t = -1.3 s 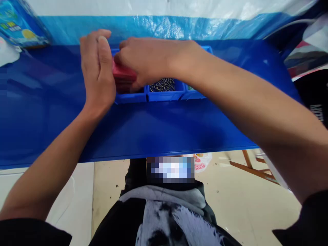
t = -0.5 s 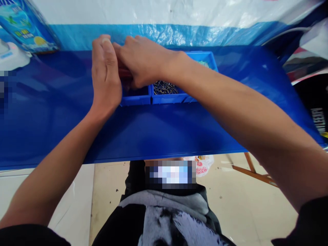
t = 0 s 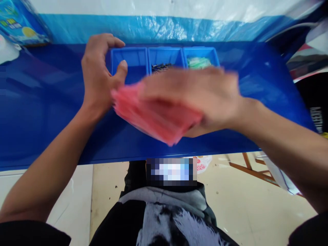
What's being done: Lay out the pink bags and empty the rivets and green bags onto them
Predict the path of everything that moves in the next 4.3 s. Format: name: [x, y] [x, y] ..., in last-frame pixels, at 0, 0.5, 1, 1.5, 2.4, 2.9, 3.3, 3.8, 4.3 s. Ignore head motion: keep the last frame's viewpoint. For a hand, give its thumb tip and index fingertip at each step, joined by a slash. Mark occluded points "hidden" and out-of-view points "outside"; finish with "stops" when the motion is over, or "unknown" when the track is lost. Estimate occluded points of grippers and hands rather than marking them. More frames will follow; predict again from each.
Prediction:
stack of pink plastic bags: [156, 113] [161, 123] [164, 121] [164, 121] [142, 122] [136, 123] [135, 127] [150, 124] [154, 124]
right hand: [171, 90]/[154, 91] [171, 142]/[145, 121] [187, 98]/[177, 92] [184, 119]/[180, 91] [150, 148]/[151, 126] [136, 143]/[114, 117] [134, 146]/[118, 117] [160, 158]/[158, 108] [171, 152]/[174, 110]

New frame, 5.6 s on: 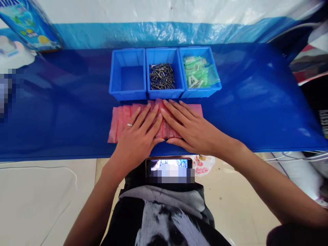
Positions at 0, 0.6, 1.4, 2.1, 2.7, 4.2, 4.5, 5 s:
stack of pink plastic bags: [156, 122] [159, 120] [162, 118] [164, 118] [166, 118] [166, 117] [165, 117] [167, 115]
left hand: [165, 139]/[165, 115] [136, 140]/[137, 115] [152, 136]/[152, 115] [167, 130]/[175, 117] [202, 138]/[203, 117] [149, 138]/[155, 120] [137, 134]/[138, 120] [137, 134]/[140, 120]
right hand: [165, 144]/[159, 110] [171, 143]/[166, 111] [176, 138]/[173, 112] [191, 136]/[192, 114] [208, 136]/[208, 113] [177, 132]/[171, 115] [167, 135]/[162, 118] [150, 132]/[148, 117]

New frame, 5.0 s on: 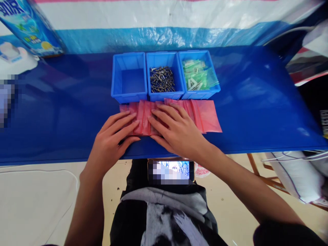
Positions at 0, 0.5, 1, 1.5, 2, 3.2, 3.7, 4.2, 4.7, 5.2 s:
handful of metal rivets: hidden hidden hidden hidden hidden [161, 84] [171, 69] [170, 105] [163, 112] [166, 111]
left hand: [139, 136]/[142, 122] [150, 138]/[152, 116] [158, 137]/[160, 118] [168, 138]/[170, 117] [155, 101]/[156, 83] [154, 99]/[154, 88] [153, 95]/[153, 92] [150, 96]/[154, 91] stops
right hand: [152, 134]/[149, 119] [160, 138]/[150, 119] [191, 136]/[190, 117] [188, 133]/[190, 113] [181, 99]/[171, 91] [162, 87]/[166, 88] [173, 77]/[165, 69] [168, 112]/[164, 99] [146, 106]/[157, 118] [156, 100]/[160, 114]

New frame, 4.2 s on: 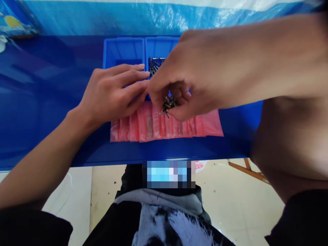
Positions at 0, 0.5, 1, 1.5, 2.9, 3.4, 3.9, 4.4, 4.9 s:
handful of metal rivets: [169, 104] [160, 113] [163, 111] [169, 110] [169, 110] [169, 110] hidden hidden hidden
handful of metal rivets: hidden hidden hidden hidden [163, 73] [169, 63] [160, 112] [159, 114] hidden
right hand: [166, 115]/[162, 97] [139, 109]/[153, 119] [151, 100]/[157, 115] unknown

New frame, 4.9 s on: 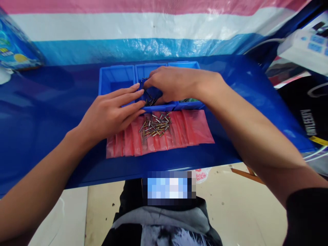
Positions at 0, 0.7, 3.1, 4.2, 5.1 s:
left hand: [140, 112]/[147, 106] [142, 111]/[146, 105] [142, 109]/[143, 97] [143, 113]/[144, 102] [144, 114]/[145, 101]
right hand: [154, 101]/[148, 94] [150, 85]/[145, 86] [153, 112]/[152, 128] [154, 96]/[152, 92] [141, 114]/[158, 109]

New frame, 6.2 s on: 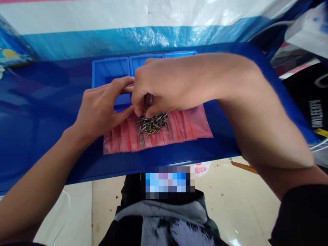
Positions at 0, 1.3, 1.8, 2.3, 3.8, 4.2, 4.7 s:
handful of metal rivets: hidden hidden [146, 94] hidden hidden [157, 96] [148, 90]
left hand: [144, 107]/[137, 82] [139, 108]/[138, 98] [139, 107]/[138, 98] [140, 109]/[138, 97] [138, 108]/[139, 96] [137, 109]/[139, 96] [138, 106]/[136, 97]

